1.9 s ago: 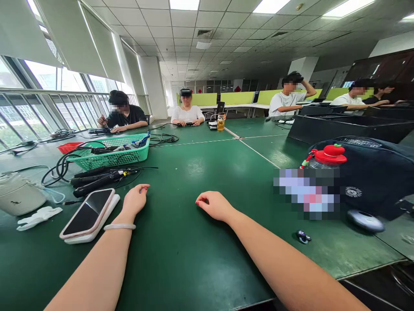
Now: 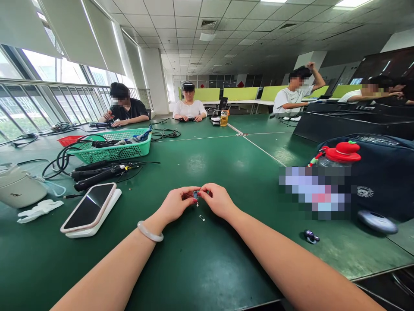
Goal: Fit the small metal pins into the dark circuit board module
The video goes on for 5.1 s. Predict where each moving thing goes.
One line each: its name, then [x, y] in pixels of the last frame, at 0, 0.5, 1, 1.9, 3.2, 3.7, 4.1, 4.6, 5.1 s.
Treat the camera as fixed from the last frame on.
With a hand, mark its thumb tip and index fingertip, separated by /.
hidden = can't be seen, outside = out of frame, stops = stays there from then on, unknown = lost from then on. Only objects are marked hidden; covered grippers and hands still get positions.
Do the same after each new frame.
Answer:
small dark circuit board module: [195, 194] [195, 195] [196, 195] [188, 191] [193, 197] [192, 198] [183, 193] [192, 197] [196, 195]
left hand: [197, 200]/[201, 190] [197, 201]/[199, 188] [196, 200]/[199, 186] [192, 195]/[195, 188] [197, 203]/[194, 196] [198, 204]/[192, 196] [187, 196]/[182, 192] [195, 203]/[192, 190] [163, 188]/[145, 180]
right hand: [199, 192]/[201, 197] [198, 192]/[200, 196] [199, 192]/[201, 196] [198, 197]/[198, 199] [197, 197]/[196, 199] [197, 197]/[198, 198] [196, 207]/[192, 203] [196, 200]/[195, 197] [200, 197]/[198, 196]

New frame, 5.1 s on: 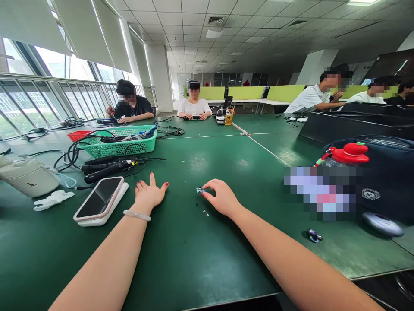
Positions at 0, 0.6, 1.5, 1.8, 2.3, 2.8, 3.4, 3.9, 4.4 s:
small dark circuit board module: [201, 190] [202, 189] [202, 189] [200, 191] [193, 187] [193, 191] [200, 195] [200, 194] [191, 188]
left hand: [167, 182]/[150, 175] [173, 186]/[161, 174] [199, 198]/[200, 176] [199, 195]/[202, 188] [194, 191]/[194, 188] [194, 193]/[195, 190] [202, 199]/[203, 194] [201, 199]/[202, 194] [193, 191]/[191, 189]
right hand: [204, 192]/[203, 191] [204, 192]/[204, 191] [204, 192]/[203, 191] [203, 195]/[202, 193] [201, 203]/[200, 202] [198, 205]/[199, 208] [205, 192]/[203, 196] [203, 194]/[203, 196] [197, 204]/[193, 203]

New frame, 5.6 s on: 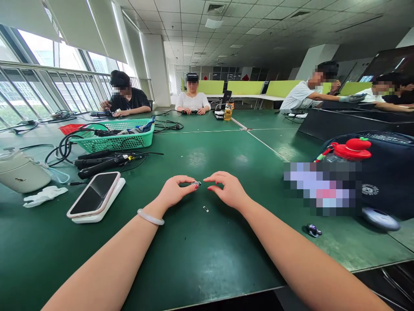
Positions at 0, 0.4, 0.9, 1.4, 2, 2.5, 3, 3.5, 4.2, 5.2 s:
small dark circuit board module: [197, 183] [196, 184] [196, 185] [197, 186] [197, 187] [197, 187] [199, 192] [199, 192] [196, 186] [141, 177]
small metal pin: [207, 210] [207, 210] hidden hidden hidden [204, 205] [203, 192] hidden hidden hidden
left hand: [198, 187]/[197, 184] [198, 187]/[196, 184] [198, 188]/[197, 186] [198, 189]/[197, 187] [199, 190]/[197, 188] [199, 190]/[197, 188] [202, 197]/[201, 193] [202, 197]/[200, 190] [203, 188]/[205, 183] [145, 178]/[143, 176]
right hand: [209, 187]/[203, 181] [206, 192]/[204, 188] [205, 202]/[209, 204] [207, 199]/[209, 202] [209, 200]/[208, 203] [207, 204]/[204, 203] [207, 191]/[207, 194] [204, 189]/[202, 191] [198, 192]/[202, 193] [203, 192]/[203, 195]

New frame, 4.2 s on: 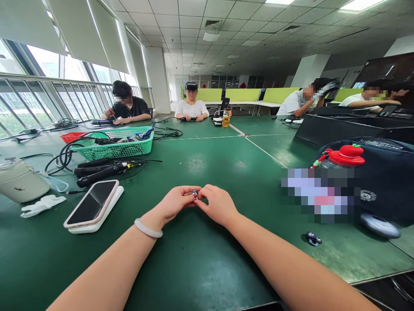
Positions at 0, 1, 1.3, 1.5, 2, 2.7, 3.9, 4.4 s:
small dark circuit board module: [195, 194] [141, 185] hidden hidden hidden [193, 193] [197, 195] [197, 194]
left hand: [201, 196]/[204, 191] [144, 185]/[142, 184] unknown
right hand: [196, 200]/[200, 200] [201, 200]/[201, 203] [202, 200]/[201, 204] [200, 203]/[199, 202] [199, 205]/[196, 200] [202, 201]/[200, 205] [204, 196]/[205, 197] [205, 195]/[204, 194]

